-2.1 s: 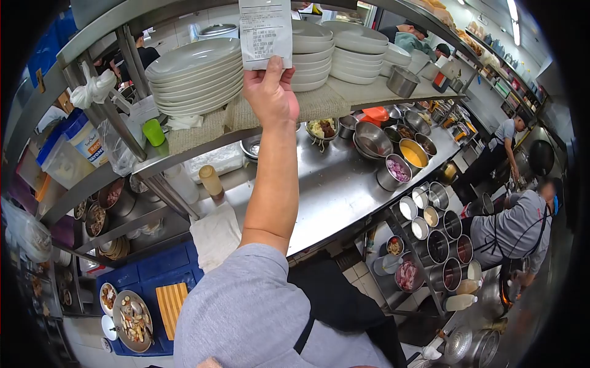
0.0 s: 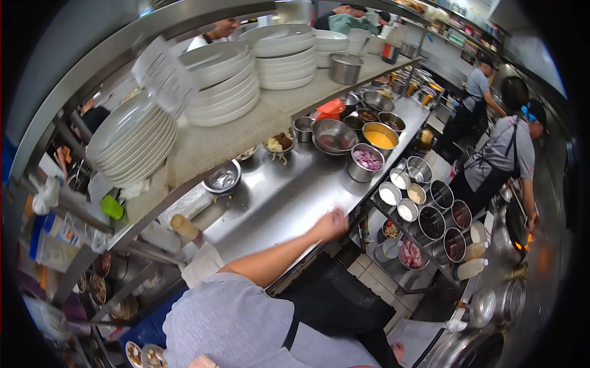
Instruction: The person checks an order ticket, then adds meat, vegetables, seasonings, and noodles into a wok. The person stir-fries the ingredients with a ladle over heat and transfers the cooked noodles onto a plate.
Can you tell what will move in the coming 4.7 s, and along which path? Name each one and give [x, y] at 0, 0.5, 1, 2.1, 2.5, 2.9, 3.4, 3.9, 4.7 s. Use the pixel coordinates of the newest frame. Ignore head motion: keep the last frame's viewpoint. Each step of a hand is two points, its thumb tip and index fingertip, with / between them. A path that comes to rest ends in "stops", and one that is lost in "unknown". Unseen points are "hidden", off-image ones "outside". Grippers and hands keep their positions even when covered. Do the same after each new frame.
black wok: [479, 354] [479, 354] [479, 354] outside outside outside [483, 365] stops
left hand: [347, 223]/[343, 222] [352, 266]/[348, 262] [447, 349]/[449, 347] [468, 365]/[471, 364] [468, 367]/outside [472, 365]/[474, 365] [477, 366]/[477, 363] [472, 356]/[478, 355] [426, 278]/[425, 276]

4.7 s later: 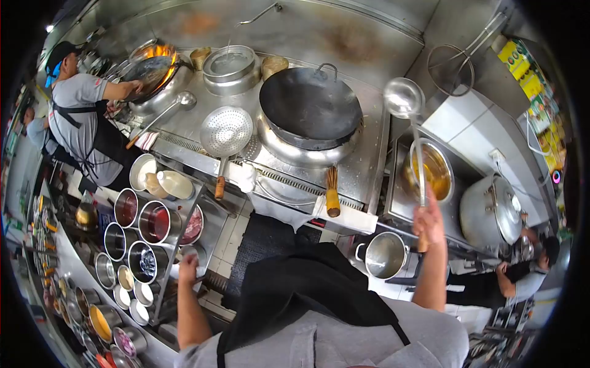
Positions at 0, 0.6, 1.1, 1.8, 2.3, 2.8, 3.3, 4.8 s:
long steel ladle with wooden grip: [418, 158] [330, 145] [361, 156] [332, 128] [138, 318] [133, 343] [125, 340] [122, 316]
left hand: [196, 258]/[196, 255] [209, 262]/[211, 257] [204, 315]/[207, 315] [224, 289]/[220, 282] [164, 356]/[161, 355] [132, 351]/[133, 352] [137, 353]/[140, 356] outside
right hand: [418, 212]/[427, 184] [322, 163]/[332, 142] [375, 191]/[371, 173] [349, 156]/[348, 134] [175, 317]/[154, 305] [154, 342]/[141, 334] [146, 338]/[132, 329] [156, 319]/[148, 309]

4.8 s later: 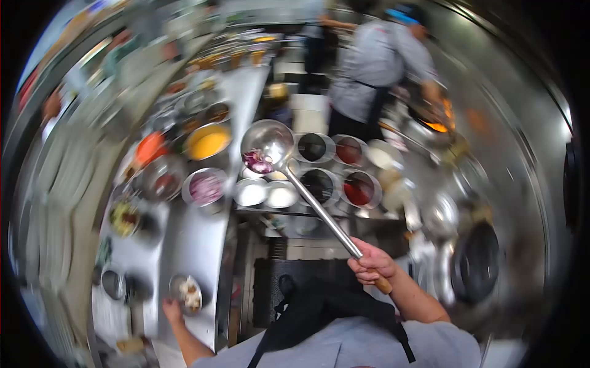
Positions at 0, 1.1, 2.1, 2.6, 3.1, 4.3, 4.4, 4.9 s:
long steel ladle with wooden grip: [315, 204] [475, 295] [480, 291] [480, 291] [481, 292] [482, 295] [480, 288] [486, 301]
small steel ingredient bowl: [186, 294] [387, 270] [398, 261] [404, 258] stops
left hand: [175, 300]/[173, 300] [377, 262]/[376, 260] [388, 253]/[388, 253] [395, 251]/[394, 251] [397, 252]/[395, 253] stops
right hand: [364, 259]/[344, 237] [455, 315]/[469, 306] [459, 316]/[474, 305] [459, 318]/[474, 306] [459, 319]/[473, 307] [469, 305]/[482, 299] [468, 303]/[479, 296] [466, 312]/[481, 309]

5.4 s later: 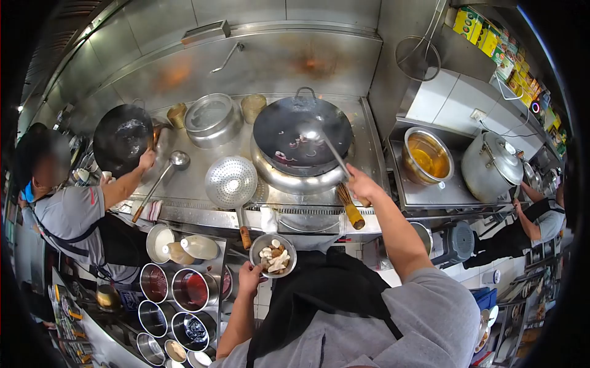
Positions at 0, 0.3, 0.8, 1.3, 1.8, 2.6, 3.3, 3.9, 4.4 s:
long steel ladle with wooden grip: [336, 156] [323, 151] [340, 178] [332, 161] [336, 144] [348, 154] [362, 147] [349, 149] [361, 150]
small steel ingredient bowl: [273, 256] [264, 261] [258, 245] [254, 244] [260, 251] [286, 131] [291, 124] [262, 151] [261, 156]
left hand: [261, 265]/[260, 266] [254, 271]/[254, 273] [247, 256]/[248, 258] [244, 255]/[244, 258] [249, 261]/[248, 266] [283, 144]/[280, 139] [286, 137]/[282, 136] [263, 168]/[260, 174] [260, 173]/[258, 179]
right hand: [346, 189]/[344, 169] [332, 180]/[335, 160] [378, 213]/[366, 188] [341, 184]/[345, 163] [335, 169]/[343, 149] [374, 190]/[370, 168] [391, 187]/[386, 165] [375, 182]/[369, 161] [382, 192]/[380, 171]

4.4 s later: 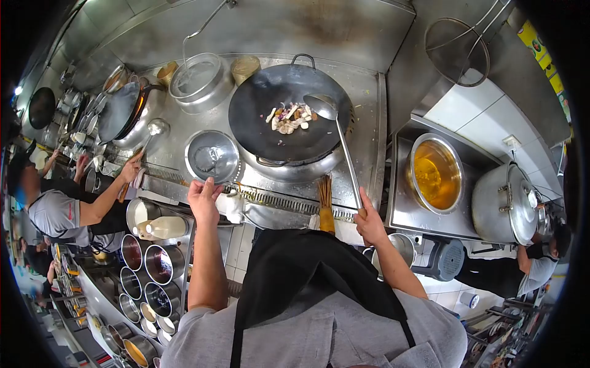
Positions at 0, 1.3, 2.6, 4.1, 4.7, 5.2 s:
long steel ladle with wooden grip: [347, 156] [332, 185] [333, 185] [330, 186] [332, 183] [335, 182]
small steel ingredient bowl: [212, 157] [222, 151] [227, 148] [225, 156] [218, 200] [199, 229]
left hand: [209, 178]/[206, 185] [216, 172]/[211, 179] [221, 169]/[215, 178] [214, 176]/[212, 182] [202, 213]/[201, 219] [190, 244]/[189, 250]
right hand: [356, 217]/[363, 190] [348, 243]/[355, 242] [353, 243]/[354, 240] [353, 238]/[356, 238] [352, 240]/[355, 240] [353, 240]/[358, 227]

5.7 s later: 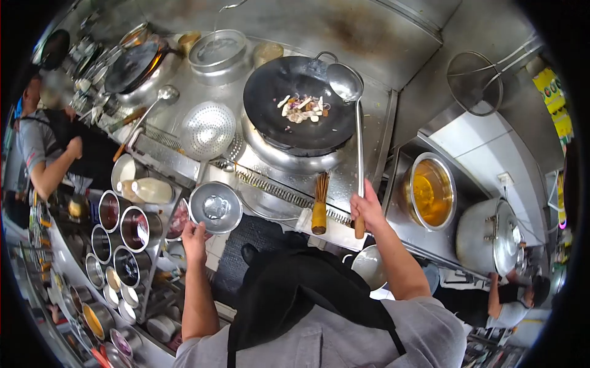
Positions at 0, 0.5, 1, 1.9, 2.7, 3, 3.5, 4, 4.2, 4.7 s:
long steel ladle with wooden grip: [359, 147] [223, 196] [148, 255] [240, 197] [386, 223] [373, 301] [355, 312] [359, 306] [367, 314] [361, 317]
small steel ingredient bowl: [215, 208] [163, 277] outside hidden hidden hidden hidden hidden hidden hidden
left hand: [202, 222]/[200, 228] [160, 298]/[165, 303] outside [188, 279]/[185, 275] [203, 243]/[205, 239] [208, 241]/[211, 241] [196, 258]/[199, 257] [226, 282]/[231, 276] [221, 273]/[225, 268] [225, 251]/[230, 247]
right hand: [353, 197]/[356, 178] [266, 247]/[248, 220] [178, 274]/[163, 250] [293, 269]/[280, 223] [351, 275]/[374, 261] [330, 320]/[353, 317] [337, 321]/[352, 317] [352, 315]/[357, 307] [357, 328]/[363, 318] [351, 349]/[361, 331]

